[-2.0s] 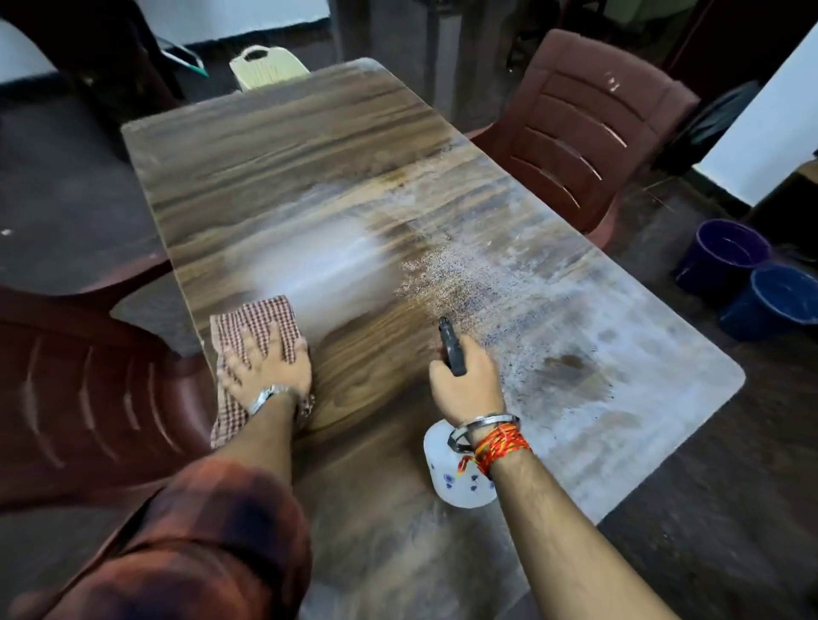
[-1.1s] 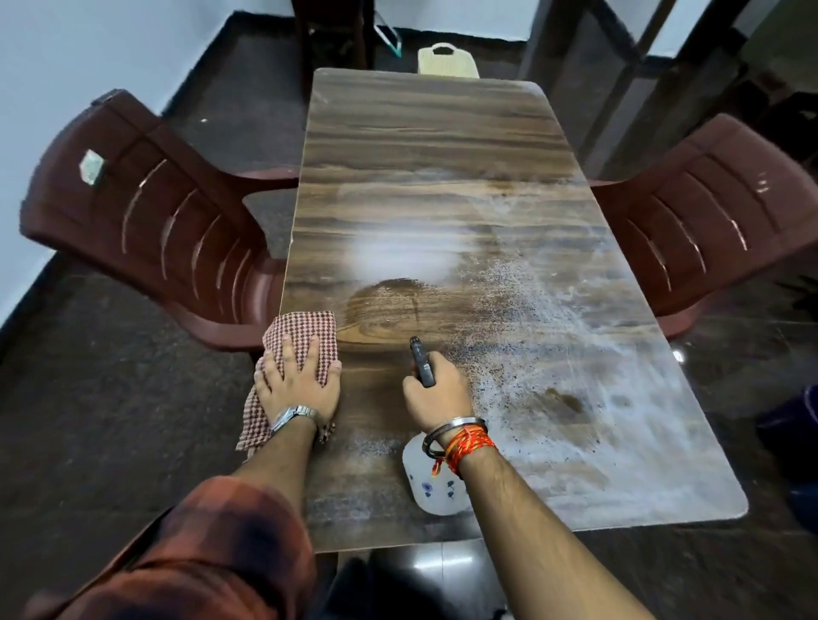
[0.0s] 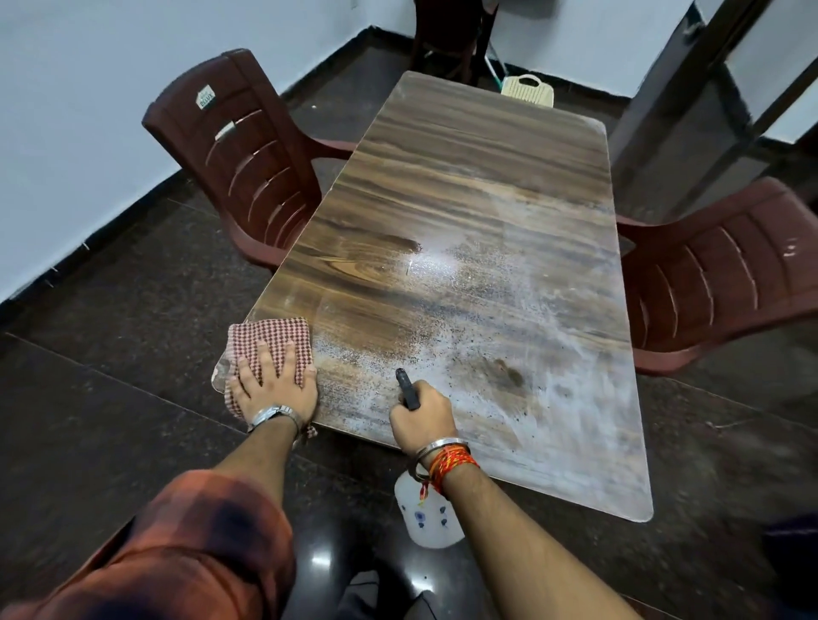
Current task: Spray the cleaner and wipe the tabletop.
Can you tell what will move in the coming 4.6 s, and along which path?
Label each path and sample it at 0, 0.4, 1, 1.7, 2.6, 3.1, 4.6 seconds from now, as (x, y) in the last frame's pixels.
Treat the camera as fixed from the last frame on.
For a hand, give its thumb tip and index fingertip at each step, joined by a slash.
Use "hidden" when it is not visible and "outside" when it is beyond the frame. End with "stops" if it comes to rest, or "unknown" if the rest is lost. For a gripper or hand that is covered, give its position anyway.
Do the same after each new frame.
red checkered cloth: (268, 358) (330, 375) (463, 416) (378, 392) (539, 418) (512, 426) (345, 306)
white spray bottle with black nozzle: (426, 486) (489, 486) (608, 489) (587, 430) (650, 388) (620, 363) (505, 307)
left hand: (310, 366)/(287, 346) (371, 383)/(350, 357) (503, 429)/(469, 402) (414, 374)/(374, 370) (567, 392)/(527, 380) (527, 391)/(490, 397) (376, 284)/(344, 280)
right hand: (402, 408)/(404, 409) (468, 411)/(467, 408) (556, 423)/(560, 425) (535, 380)/(535, 380) (592, 370)/(599, 368) (562, 344)/(581, 340) (458, 286)/(453, 287)

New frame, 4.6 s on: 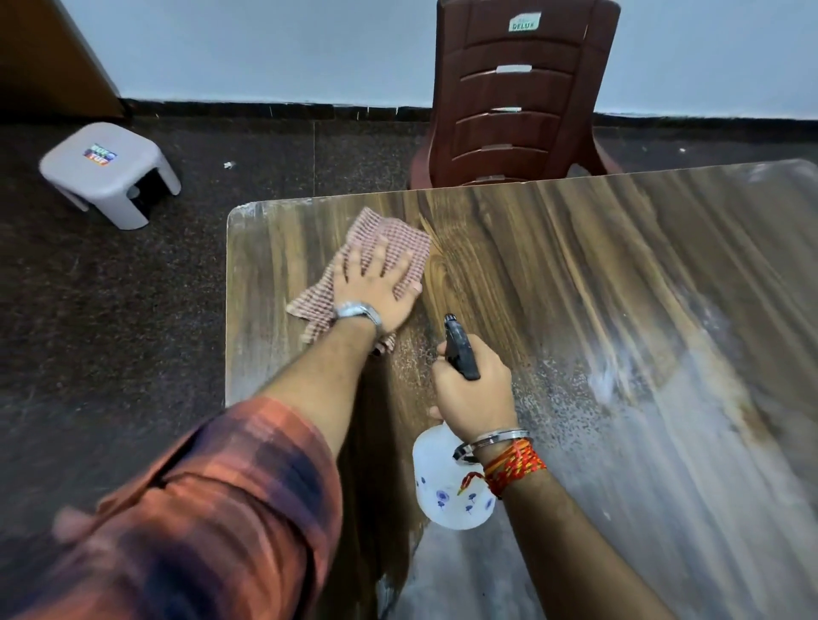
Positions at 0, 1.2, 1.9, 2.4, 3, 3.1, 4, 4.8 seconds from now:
red checkered cloth: (371, 268) outside outside (417, 603) outside outside outside (647, 427)
white spray bottle with black nozzle: (454, 454) outside outside outside outside outside outside outside
left hand: (416, 282)/(404, 252) outside outside/(299, 615) (484, 610)/(454, 543) outside outside outside/(485, 575) (714, 454)/(687, 410)
right hand: (439, 365)/(439, 361) outside outside outside outside outside outside outside

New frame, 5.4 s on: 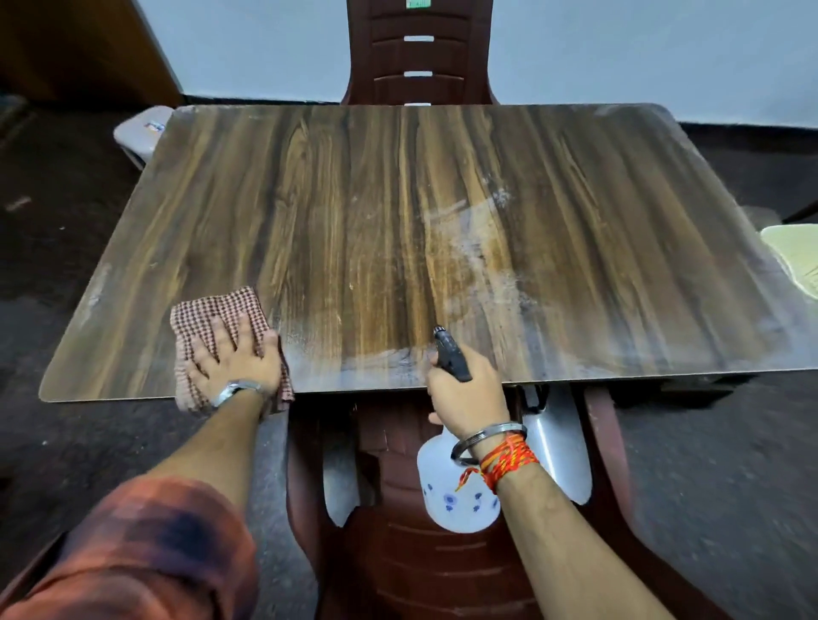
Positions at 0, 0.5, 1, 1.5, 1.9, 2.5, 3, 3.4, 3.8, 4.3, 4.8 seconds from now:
red checkered cloth: (226, 343) (482, 347) (496, 350) (502, 343) (482, 277) (489, 180) (472, 264) (540, 328) (701, 304) (727, 301) (706, 249)
white spray bottle with black nozzle: (456, 460) (530, 474) (631, 423) (720, 384) (694, 318) (657, 215) (677, 240) (775, 290) outside outside outside
left hand: (272, 335)/(244, 321) (505, 392)/(504, 387) (541, 364)/(520, 334) (546, 338)/(513, 321) (517, 256)/(487, 246) (524, 167)/(499, 160) (498, 239)/(461, 240) (561, 299)/(520, 303) (742, 292)/(704, 273) (807, 319)/(764, 293) (768, 261)/(740, 244)
right hand: (431, 367)/(429, 370) (510, 385)/(509, 384) (587, 338)/(589, 351) (671, 311)/(659, 311) (642, 262)/(635, 267) (614, 179)/(611, 178) (630, 200)/(622, 205) (715, 248)/(703, 252) (817, 264)/(809, 268) outside outside

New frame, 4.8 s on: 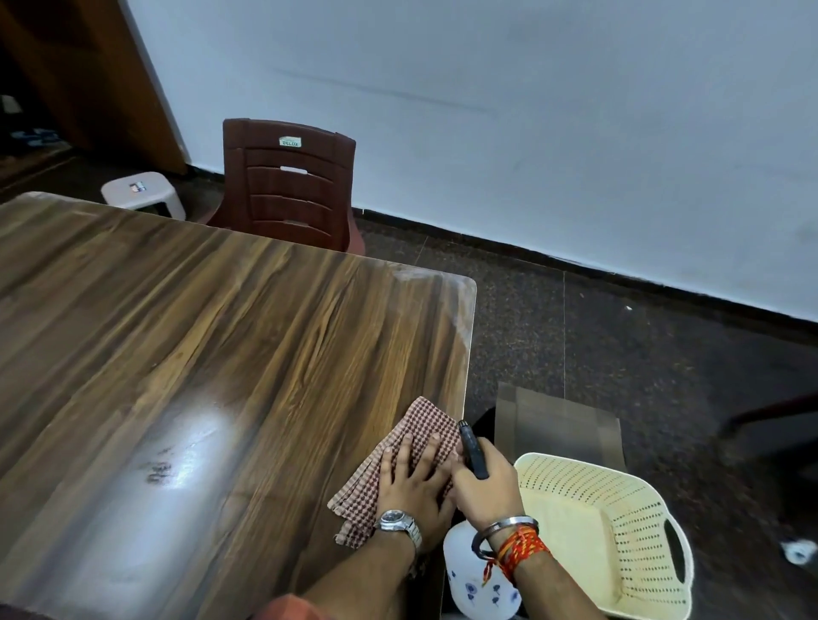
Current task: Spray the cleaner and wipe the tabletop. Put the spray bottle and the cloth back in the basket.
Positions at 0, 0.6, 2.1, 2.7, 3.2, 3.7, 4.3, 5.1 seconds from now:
red checkered cloth: (399, 467) (424, 362) (359, 450) (382, 580) (558, 554) (581, 511) (552, 529) (547, 533)
white spray bottle with black nozzle: (479, 552) (531, 438) (512, 394) (524, 530) (652, 561) (657, 534) (617, 536) (622, 542)
left hand: (455, 507)/(449, 470) (471, 352)/(460, 332) (416, 427)/(386, 403) (432, 552)/(414, 549) (579, 509)/(575, 547) (615, 500)/(611, 490) (576, 516)/(554, 504) (627, 481)/(600, 457)
right hand: (455, 461)/(450, 454) (507, 377)/(510, 378) (491, 335)/(494, 336) (507, 469)/(515, 454) (650, 515)/(667, 498) (657, 517)/(668, 483) (613, 537)/(623, 490) (680, 486)/(668, 473)

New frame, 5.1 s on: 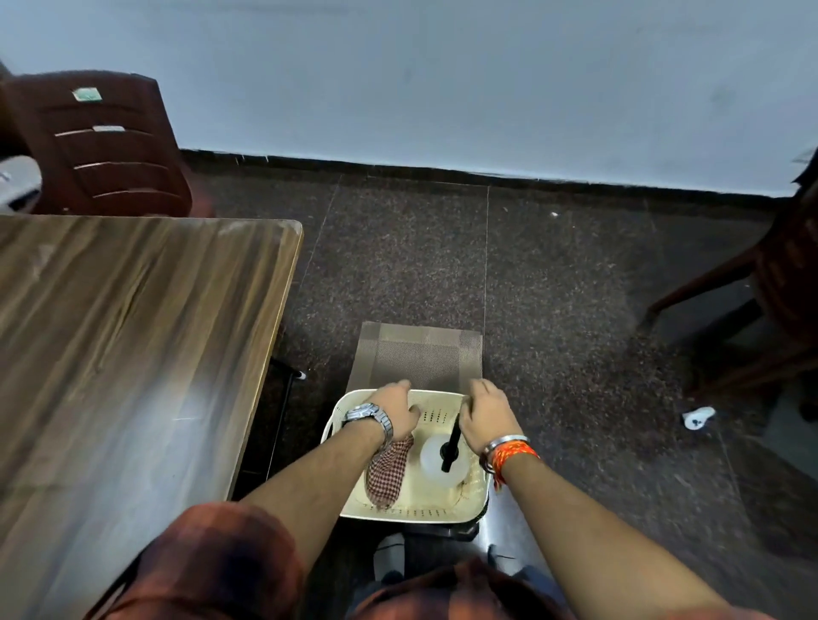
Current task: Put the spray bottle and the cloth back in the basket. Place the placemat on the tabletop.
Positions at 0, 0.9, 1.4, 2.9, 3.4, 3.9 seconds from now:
grey-brown woven placemat: (417, 358) (417, 358) (414, 356) (338, 116) (261, 158) (199, 170)
left hand: (419, 405)/(407, 385) (504, 373)/(474, 358) (471, 361)/(437, 380) (394, 102)/(375, 106) (253, 91)/(282, 120) (150, 169)/(178, 184)
right hand: (467, 401)/(468, 388) (526, 364)/(519, 348) (468, 336)/(451, 324) unknown

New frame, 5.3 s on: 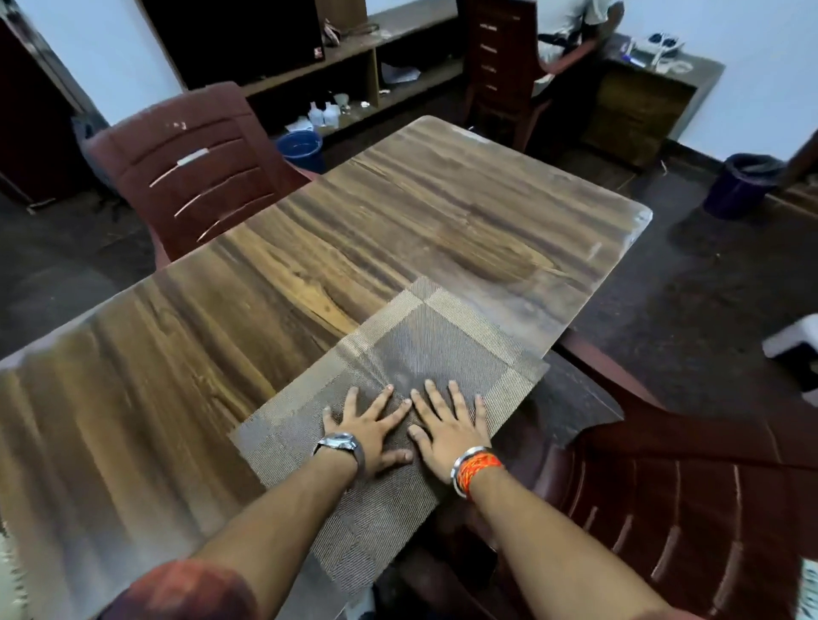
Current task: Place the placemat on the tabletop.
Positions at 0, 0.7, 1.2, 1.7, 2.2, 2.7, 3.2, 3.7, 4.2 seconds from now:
grey-brown woven placemat: (390, 428) (401, 387) (412, 382) (416, 385) (423, 377) (423, 377) hidden hidden hidden
left hand: (415, 455)/(410, 400) (430, 421)/(429, 359) (442, 418)/(437, 357) (444, 421)/(438, 360) (370, 429)/(344, 371) outside/(55, 579) outside outside outside
right hand: (413, 423)/(415, 387) (424, 383)/(432, 345) (432, 379)/(440, 342) (435, 383)/(443, 346) (373, 392)/(380, 345) (78, 619)/(78, 549) outside outside outside

